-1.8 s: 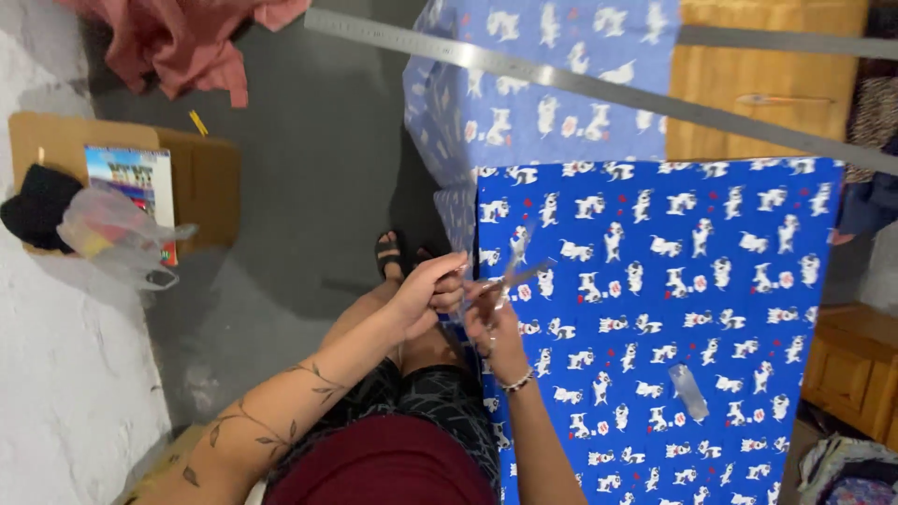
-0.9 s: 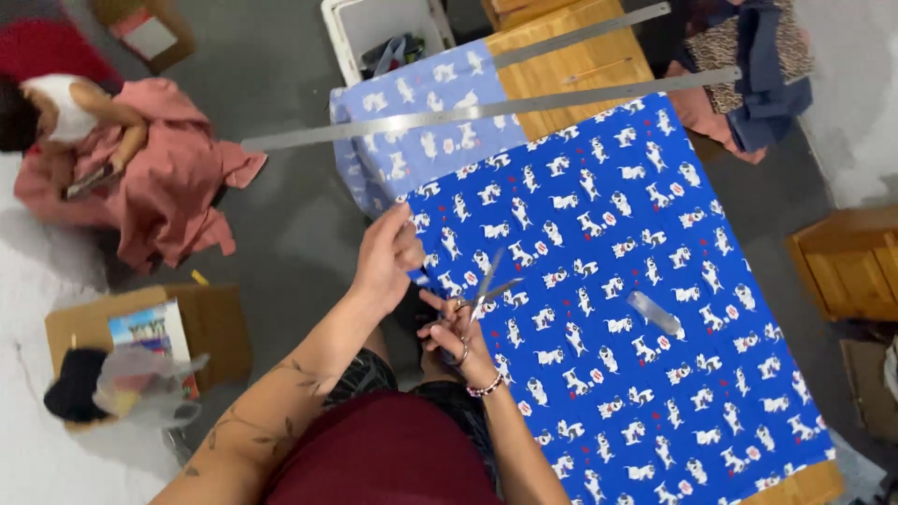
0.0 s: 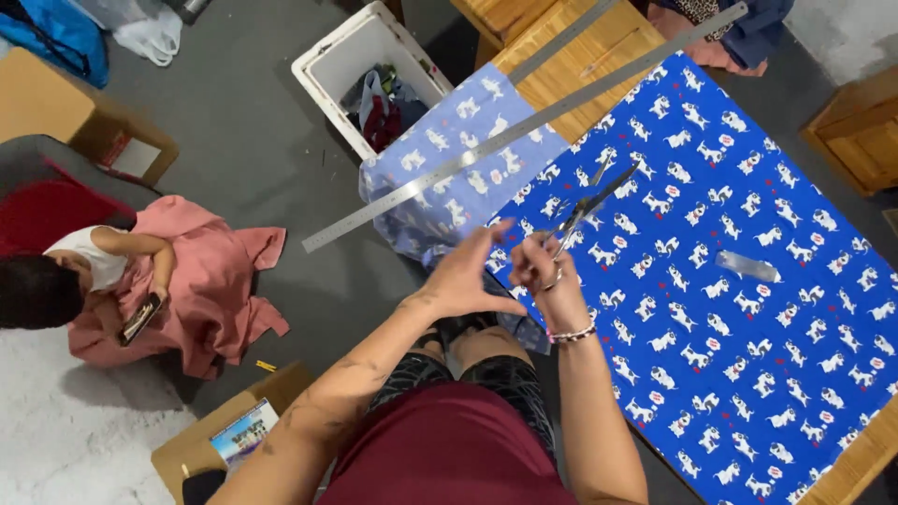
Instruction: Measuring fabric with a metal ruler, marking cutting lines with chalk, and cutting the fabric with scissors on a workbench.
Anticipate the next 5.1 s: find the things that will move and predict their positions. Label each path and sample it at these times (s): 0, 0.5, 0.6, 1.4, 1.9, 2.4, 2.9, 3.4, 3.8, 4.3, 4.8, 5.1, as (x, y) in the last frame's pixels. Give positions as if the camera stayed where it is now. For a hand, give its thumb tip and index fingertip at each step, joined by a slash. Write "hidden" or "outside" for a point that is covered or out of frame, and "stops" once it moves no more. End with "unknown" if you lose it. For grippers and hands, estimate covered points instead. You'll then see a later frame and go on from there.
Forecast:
metal scissors: (572, 222) (583, 196) (561, 204) (445, 291) (445, 281) (444, 273) (441, 269) (436, 270) (437, 260) stops
narrow blue fabric strip: (500, 260) (416, 187) (385, 154) hidden hidden hidden hidden hidden hidden hidden hidden hidden
left hand: (524, 320)/(513, 221) (432, 98)/(447, 117) (409, 53)/(419, 70) (481, 202)/(501, 180) (488, 203)/(511, 182) (490, 199)/(511, 181) (511, 197)/(519, 186) (499, 250)/(540, 250) stops
right hand: (526, 239)/(524, 251) (552, 204)/(550, 229) (531, 215)/(531, 241) (415, 286)/(420, 313) (417, 276)/(428, 303) (417, 270)/(435, 304) (411, 272)/(421, 304) (407, 271)/(413, 300) (409, 259)/(409, 291) (406, 258)/(401, 287) (409, 255)/(405, 286) (413, 254)/(406, 283)

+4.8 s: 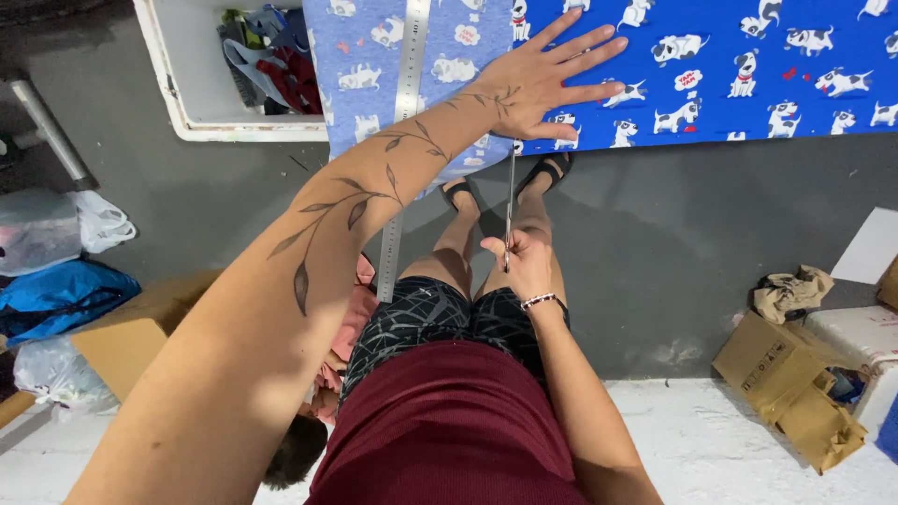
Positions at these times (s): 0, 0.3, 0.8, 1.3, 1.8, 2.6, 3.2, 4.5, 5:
metal scissors: (509, 210) (511, 206) (511, 201) (513, 195) (514, 187) (512, 157) (513, 140) (515, 83) (513, 61)
right hand: (482, 240)/(509, 266) (484, 236)/(508, 264) (485, 230)/(511, 256) (488, 226)/(516, 249) (488, 215)/(518, 240) (487, 182)/(515, 210) (486, 161)/(509, 199) (489, 106)/(508, 146) (488, 88)/(506, 133)

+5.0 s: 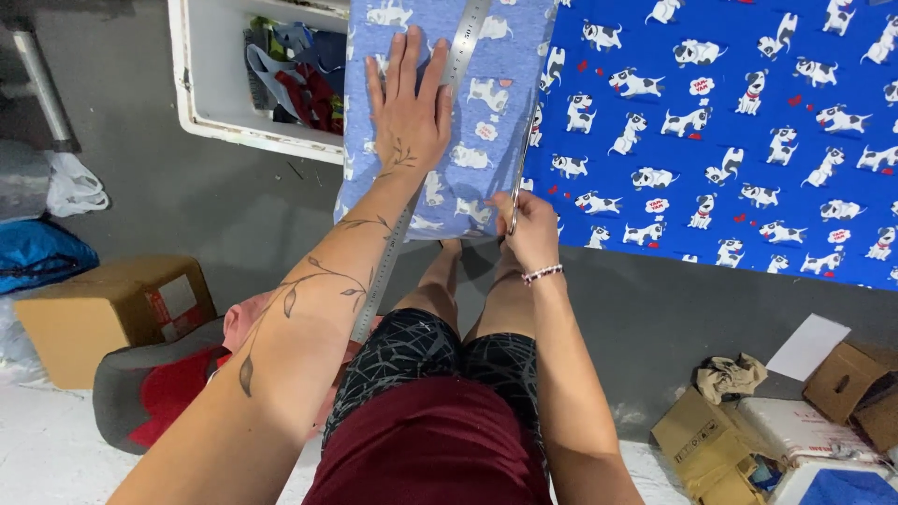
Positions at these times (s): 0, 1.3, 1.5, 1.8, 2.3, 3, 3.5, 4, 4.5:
metal scissors: (519, 173) (521, 160) (524, 161) (529, 139) (534, 116) (542, 86) (543, 80) (552, 90) (617, 139)
long metal ruler: (457, 59) (457, 59) (457, 59) (457, 59) (457, 59) (457, 59) (457, 59) (457, 59) (461, 26)
right hand: (494, 189)/(502, 229) (491, 177)/(503, 215) (495, 182)/(512, 218) (505, 157)/(511, 202) (508, 135)/(514, 184) (518, 108)/(520, 159) (515, 100)/(520, 151) (519, 119)/(532, 170) (582, 182)/(616, 184)

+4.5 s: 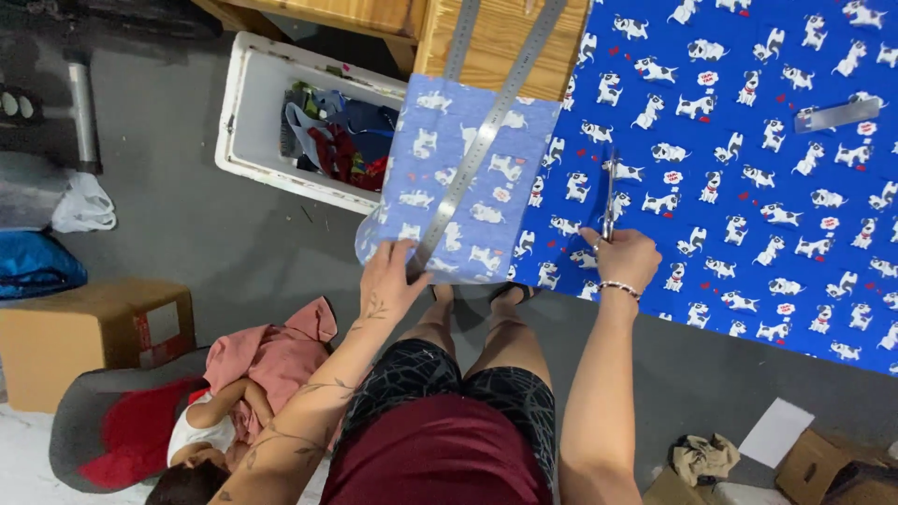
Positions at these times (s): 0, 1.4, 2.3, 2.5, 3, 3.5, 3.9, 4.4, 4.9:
metal scissors: (610, 203) (615, 227) stops
long metal ruler: (502, 105) (636, 181) (652, 192) stops
blue dog-print fabric piece with pale reverse: (460, 189) (457, 210) (461, 317) (482, 344) outside outside outside outside outside
left hand: (428, 274)/(413, 245) (457, 281)/(447, 242) (457, 440)/(457, 433) outside outside outside outside outside outside
right hand: (582, 234)/(609, 240) (632, 273)/(661, 263) (532, 340)/(534, 332) (565, 373)/(566, 361) outside outside outside outside outside

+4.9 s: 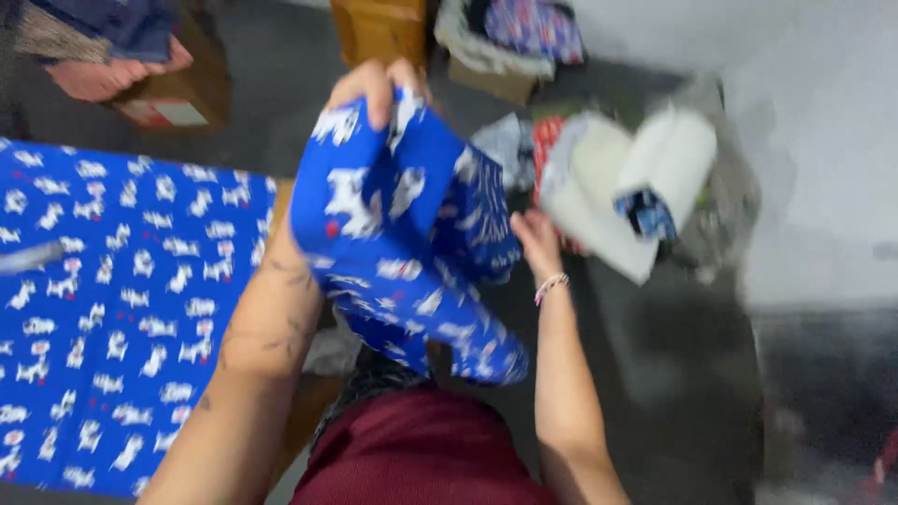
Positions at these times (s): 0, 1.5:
blue dog-print fabric piece with pale reverse: (407, 231) (166, 24)
left hand: (358, 118)/(389, 104) outside
right hand: (514, 215)/(526, 212) (267, 20)/(257, 16)

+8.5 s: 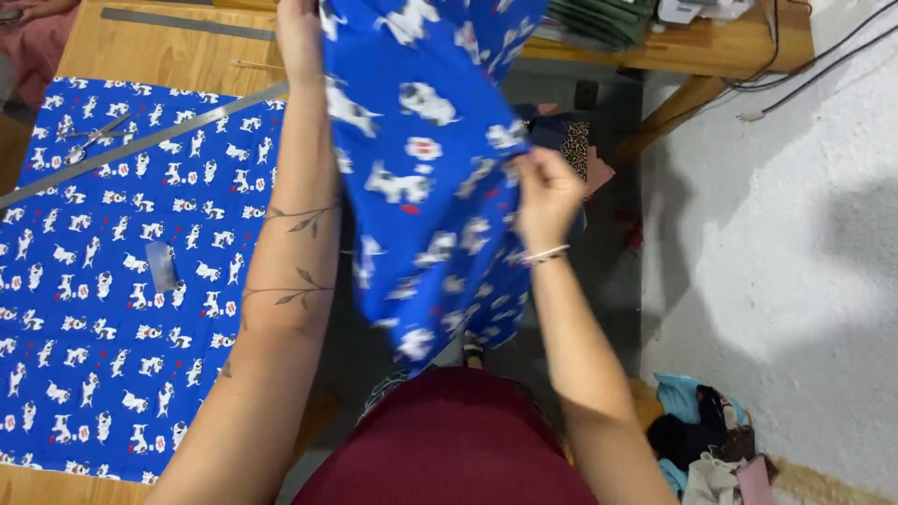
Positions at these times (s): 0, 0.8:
right hand: (514, 152)/(514, 158) (610, 187)/(614, 193)

